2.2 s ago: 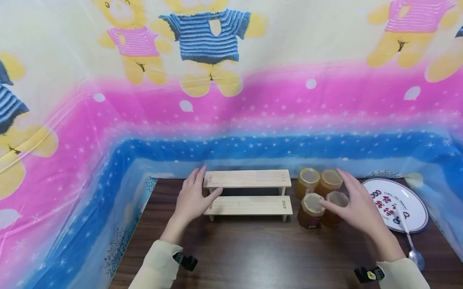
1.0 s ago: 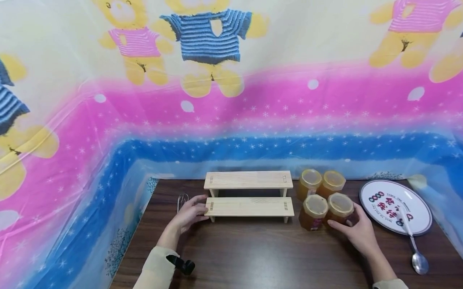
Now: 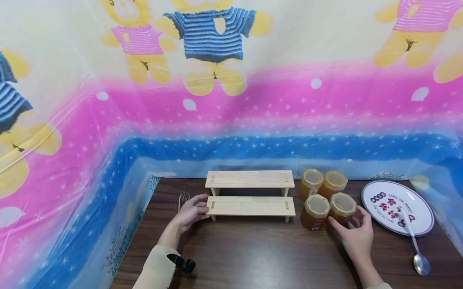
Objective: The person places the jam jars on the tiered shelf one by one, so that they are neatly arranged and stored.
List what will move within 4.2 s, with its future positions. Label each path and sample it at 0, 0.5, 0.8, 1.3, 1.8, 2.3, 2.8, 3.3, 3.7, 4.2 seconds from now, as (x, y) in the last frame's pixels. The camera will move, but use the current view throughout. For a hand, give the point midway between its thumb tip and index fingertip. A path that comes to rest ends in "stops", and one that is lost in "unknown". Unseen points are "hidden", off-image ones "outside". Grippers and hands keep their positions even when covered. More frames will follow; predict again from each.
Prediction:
amber jam jar with pink label: (340, 210) (341, 209) (341, 211) (347, 208) (355, 197) (350, 182) (326, 168) (296, 162) (271, 160) (244, 163)
right hand: (333, 207) (333, 207) (333, 207) (341, 205) (347, 194) (343, 179) (321, 165) (291, 159) (267, 157) (241, 160)

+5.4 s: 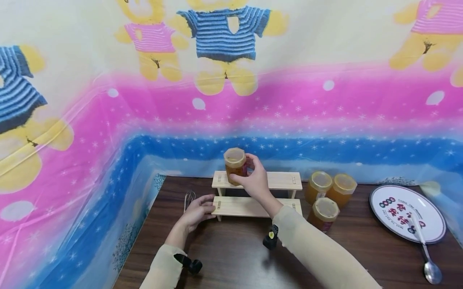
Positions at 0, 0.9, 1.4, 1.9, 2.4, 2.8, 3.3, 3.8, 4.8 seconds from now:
right hand: (232, 163) (240, 161) (261, 163) (286, 168) (306, 179) (315, 194) (314, 208) (314, 210) (316, 213)

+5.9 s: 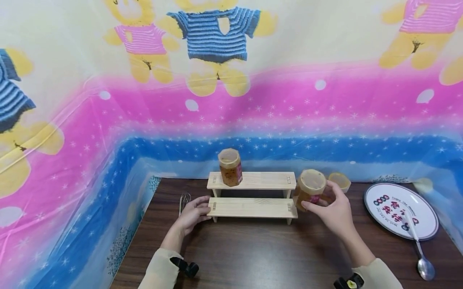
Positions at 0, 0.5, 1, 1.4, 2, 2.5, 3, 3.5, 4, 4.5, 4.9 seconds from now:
dark jam jar with pink label: (310, 190) (292, 178) (277, 172) (273, 170) (269, 168) stops
right hand: (303, 188) (287, 177) (272, 171) (268, 168) (264, 167) (264, 167) (273, 168) (299, 168) (326, 172) (332, 179) (329, 184)

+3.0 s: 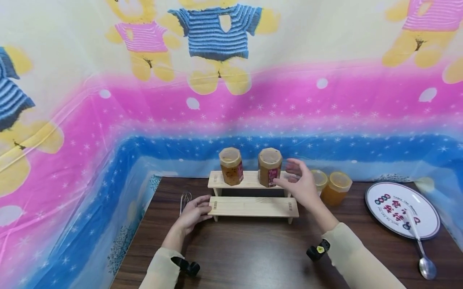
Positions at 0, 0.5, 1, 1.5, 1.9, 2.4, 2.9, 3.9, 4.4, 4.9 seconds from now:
orange jam jar: (336, 189) (336, 189) (336, 189) (336, 189) (337, 189) (337, 189) (337, 189) (340, 189) (342, 191) (325, 197)
right hand: (274, 167) (300, 167) (327, 171) (334, 179) (330, 183) (328, 185) (329, 185) (333, 186) (334, 187) (318, 194)

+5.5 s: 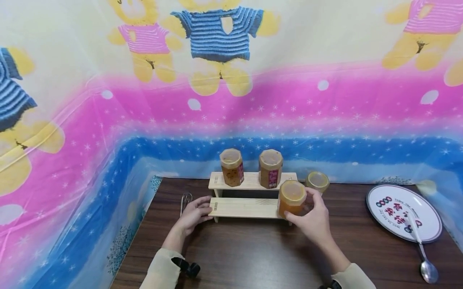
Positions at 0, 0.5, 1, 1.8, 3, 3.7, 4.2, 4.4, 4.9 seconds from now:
orange jam jar: (292, 201) (269, 201) (252, 200) (235, 197) stops
right hand: (286, 197) (264, 198) (248, 198) (232, 194) (233, 195) (255, 200) (286, 199) (297, 199) (314, 194)

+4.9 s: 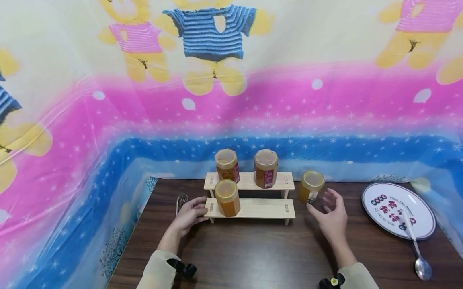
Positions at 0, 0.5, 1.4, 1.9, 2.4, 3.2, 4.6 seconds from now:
yellow jam jar with white label: (311, 187) (310, 188) (311, 188) (312, 189) (314, 191) (295, 198) (265, 200)
right hand: (309, 194) (308, 186) (304, 185) (306, 186) (308, 187) (291, 192) (261, 196)

